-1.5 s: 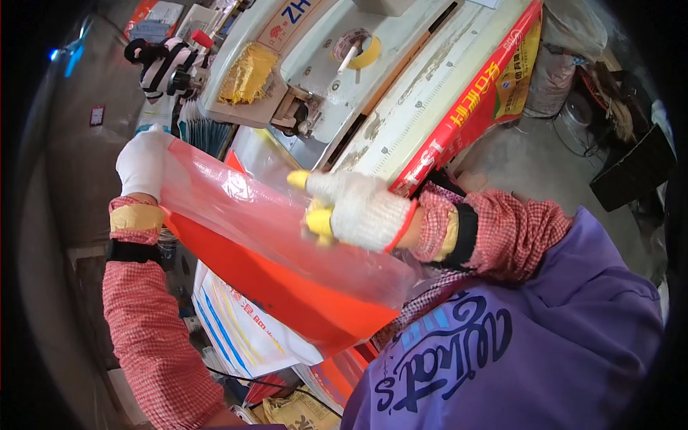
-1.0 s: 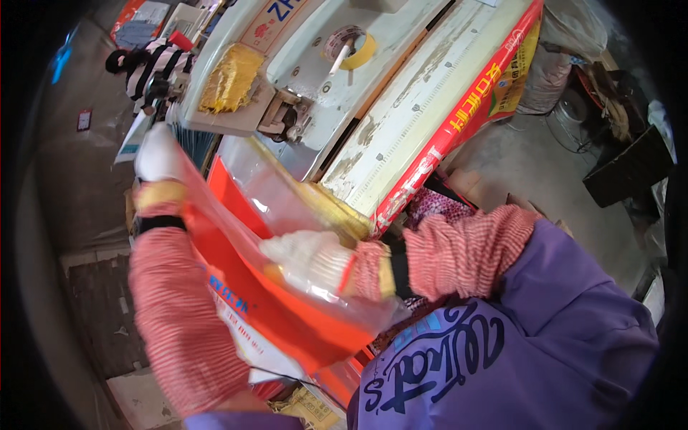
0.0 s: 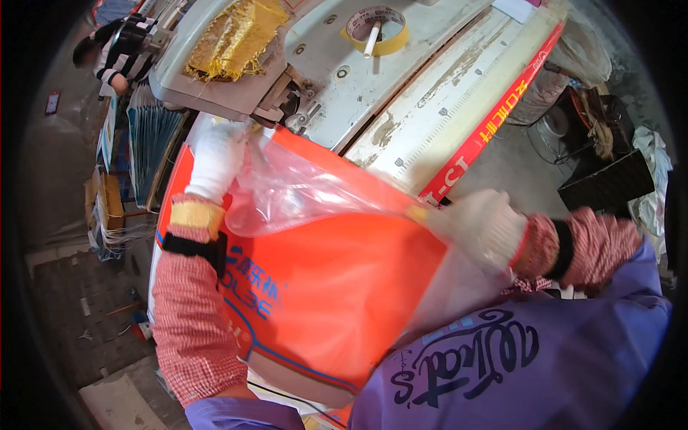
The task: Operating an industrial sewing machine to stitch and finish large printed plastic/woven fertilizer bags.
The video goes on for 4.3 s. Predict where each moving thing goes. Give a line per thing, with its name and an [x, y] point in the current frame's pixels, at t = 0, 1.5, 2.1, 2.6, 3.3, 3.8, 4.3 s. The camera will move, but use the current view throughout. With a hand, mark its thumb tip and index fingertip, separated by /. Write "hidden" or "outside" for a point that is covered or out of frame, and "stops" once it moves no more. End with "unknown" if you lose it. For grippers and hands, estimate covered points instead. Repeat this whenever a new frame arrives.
orange and white fertilizer bag with clear liner: [317, 279] [259, 271] [241, 253] [234, 198] [231, 227] [218, 244] [147, 196]
left hand: [242, 131]/[241, 131] [397, 392]/[388, 368] outside/[229, 423] [391, 326]/[374, 324] [420, 334]/[412, 323] [370, 373]/[362, 368] [273, 161]/[266, 165]
right hand: [420, 219]/[454, 232] [295, 223]/[289, 207] [286, 191]/[289, 186] [275, 191]/[277, 182] [281, 197]/[284, 191] [311, 185]/[310, 180] [276, 190]/[256, 180]

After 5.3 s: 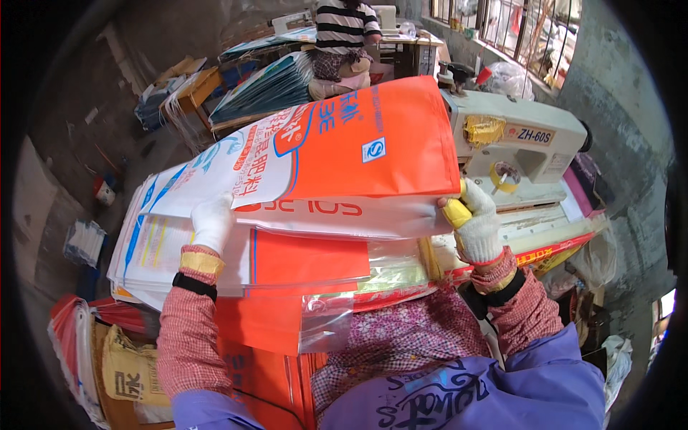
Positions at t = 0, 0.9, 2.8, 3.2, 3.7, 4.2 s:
orange and white fertilizer bag with clear liner: [312, 156] [249, 283] [196, 341] [200, 371] [166, 426] [224, 393]
left hand: [224, 206]/[227, 194] [165, 301]/[163, 291] [284, 410]/[285, 403] [273, 418]/[273, 411] outside outside
right hand: [437, 196]/[435, 183] [353, 259]/[354, 251] [348, 262]/[332, 243] [351, 230]/[343, 216] [250, 296]/[246, 288] [293, 307]/[296, 295]

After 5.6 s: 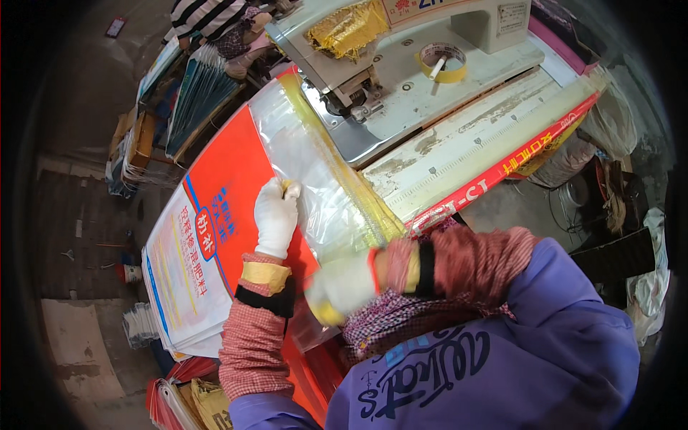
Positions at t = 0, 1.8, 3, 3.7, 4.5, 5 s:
orange and white fertilizer bag with clear liner: [220, 231] [220, 280] [245, 256] [264, 249] [334, 273] [326, 254]
left hand: [299, 188]/[292, 192] [326, 356]/[320, 352] [163, 39]/[161, 38] [204, 52]/[195, 52] [306, 112]/[306, 111] [308, 115]/[312, 104]
right hand: [332, 314]/[324, 308] [235, 160]/[239, 173] [327, 325]/[317, 317] [360, 209]/[351, 179] [437, 228]/[430, 230] [437, 228]/[434, 223]

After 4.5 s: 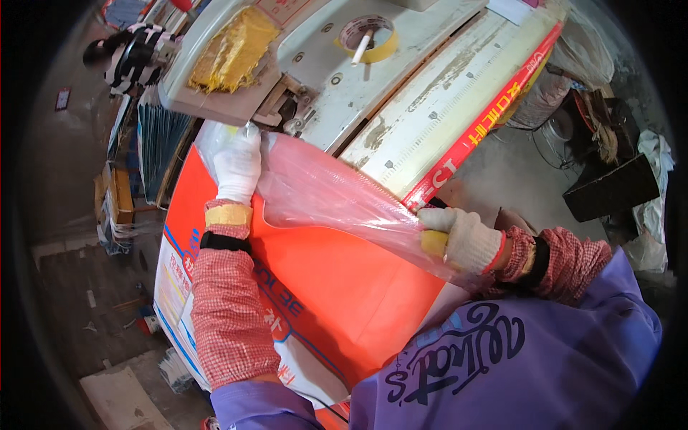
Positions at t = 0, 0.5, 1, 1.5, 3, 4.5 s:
orange and white fertilizer bag with clear liner: [323, 290] [308, 275] [288, 234] [208, 181] [225, 189] [226, 191]
left hand: [248, 137]/[248, 135] [249, 141]/[250, 128] [203, 110]/[207, 104] [335, 196]/[317, 176] [310, 315]/[284, 298] [353, 323]/[327, 310]
right hand: [410, 226]/[403, 228] [408, 226]/[407, 219] [315, 179]/[325, 173] [290, 144]/[293, 143] [288, 196]/[290, 190] [284, 180]/[287, 172]

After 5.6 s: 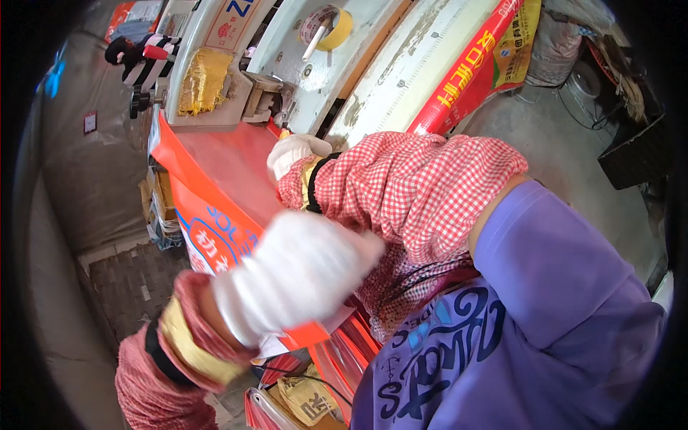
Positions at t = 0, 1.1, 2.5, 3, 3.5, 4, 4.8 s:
orange and white fertilizer bag with clear liner: [220, 199] [140, 228] [202, 368] [237, 398] outside [321, 393] [305, 371]
left hand: [351, 278]/[351, 257] [264, 156]/[261, 158] [266, 307]/[267, 305] [317, 387]/[332, 369] [325, 423]/[322, 410] [410, 376]/[418, 364] [282, 334]/[284, 339]
right hand: [285, 172]/[283, 165] [282, 184]/[281, 171] [291, 283]/[283, 287] [279, 227]/[270, 221] [273, 278]/[275, 270] [335, 296]/[338, 284] [344, 282]/[345, 278]

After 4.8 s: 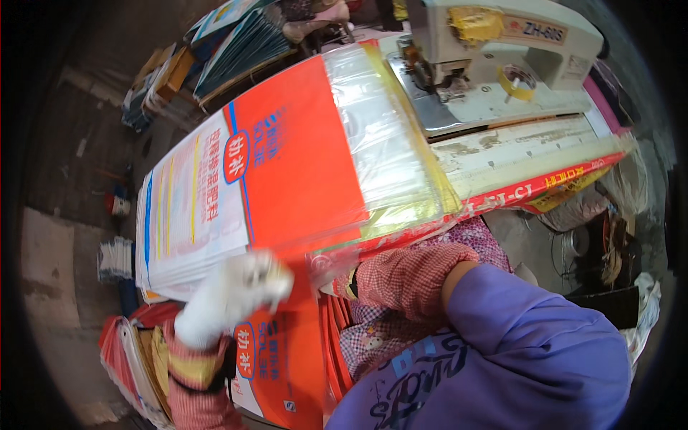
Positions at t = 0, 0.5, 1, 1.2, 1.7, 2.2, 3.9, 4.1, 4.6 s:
orange and white fertilizer bag with clear liner: [253, 172] [243, 171] [237, 163] [230, 164] [229, 164] [223, 176] [263, 218] [257, 208] [294, 183]
left hand: [284, 286]/[276, 295] [355, 119]/[341, 121] [325, 96]/[332, 113] [283, 90]/[286, 100] [328, 114]/[329, 110] [305, 120]/[300, 121] [336, 114]/[351, 106] [275, 43]/[272, 47] outside
right hand: [314, 271]/[315, 267] [365, 263]/[364, 257] [331, 122]/[343, 118] [343, 115]/[358, 116] [321, 126]/[337, 122] [312, 141]/[324, 129] [280, 165]/[278, 164] [291, 217]/[279, 208] [400, 257]/[402, 255]

